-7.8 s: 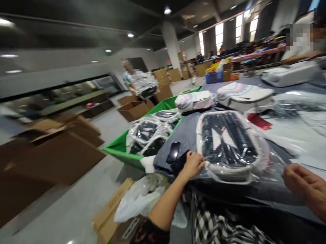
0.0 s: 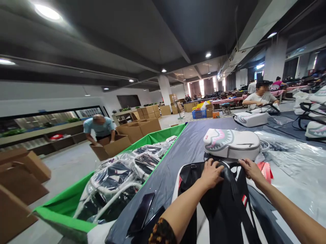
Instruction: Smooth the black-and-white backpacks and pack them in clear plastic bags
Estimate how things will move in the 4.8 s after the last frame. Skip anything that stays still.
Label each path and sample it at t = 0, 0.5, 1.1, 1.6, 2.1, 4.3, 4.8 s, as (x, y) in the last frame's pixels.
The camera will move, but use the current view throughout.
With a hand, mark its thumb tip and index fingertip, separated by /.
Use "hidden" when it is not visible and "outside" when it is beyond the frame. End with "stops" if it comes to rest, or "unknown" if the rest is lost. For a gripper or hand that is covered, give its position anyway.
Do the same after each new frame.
black-and-white backpack: (216, 207) (217, 209) (218, 216) (218, 219) (215, 209) (210, 210) (213, 220)
left hand: (221, 176)/(225, 166) (232, 177)/(234, 176) (235, 186)/(226, 176) (232, 181)/(230, 185) unknown
right hand: (235, 159)/(239, 166) (241, 176)/(245, 177) (239, 182)/(245, 180) (228, 161)/(229, 158) (205, 168)/(209, 160) unknown

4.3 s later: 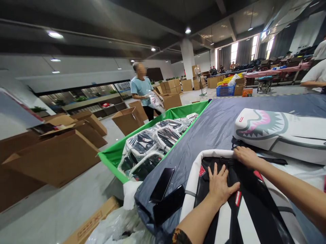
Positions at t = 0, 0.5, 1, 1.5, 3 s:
black-and-white backpack: (235, 203) (239, 215) (232, 191) (233, 202) (239, 214)
left hand: (239, 179)/(229, 167) (225, 170)/(228, 165) (236, 212)/(234, 204) (230, 203)/(236, 192) (241, 219)/(240, 189)

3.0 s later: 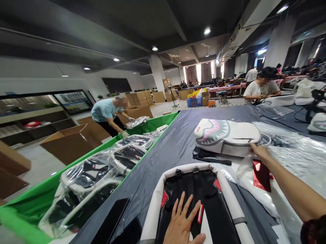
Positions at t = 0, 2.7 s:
clear plastic bag: (280, 163) (241, 196)
left hand: (202, 237)/(199, 202) outside
right hand: (247, 143)/(250, 145) outside

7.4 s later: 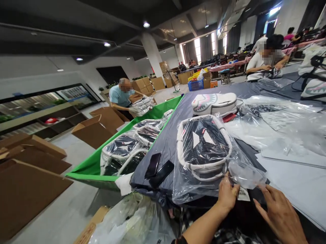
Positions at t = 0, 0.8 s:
left hand: (238, 188)/(232, 173) (247, 180)/(237, 172)
right hand: (257, 200)/(254, 185) (251, 174)/(239, 169)

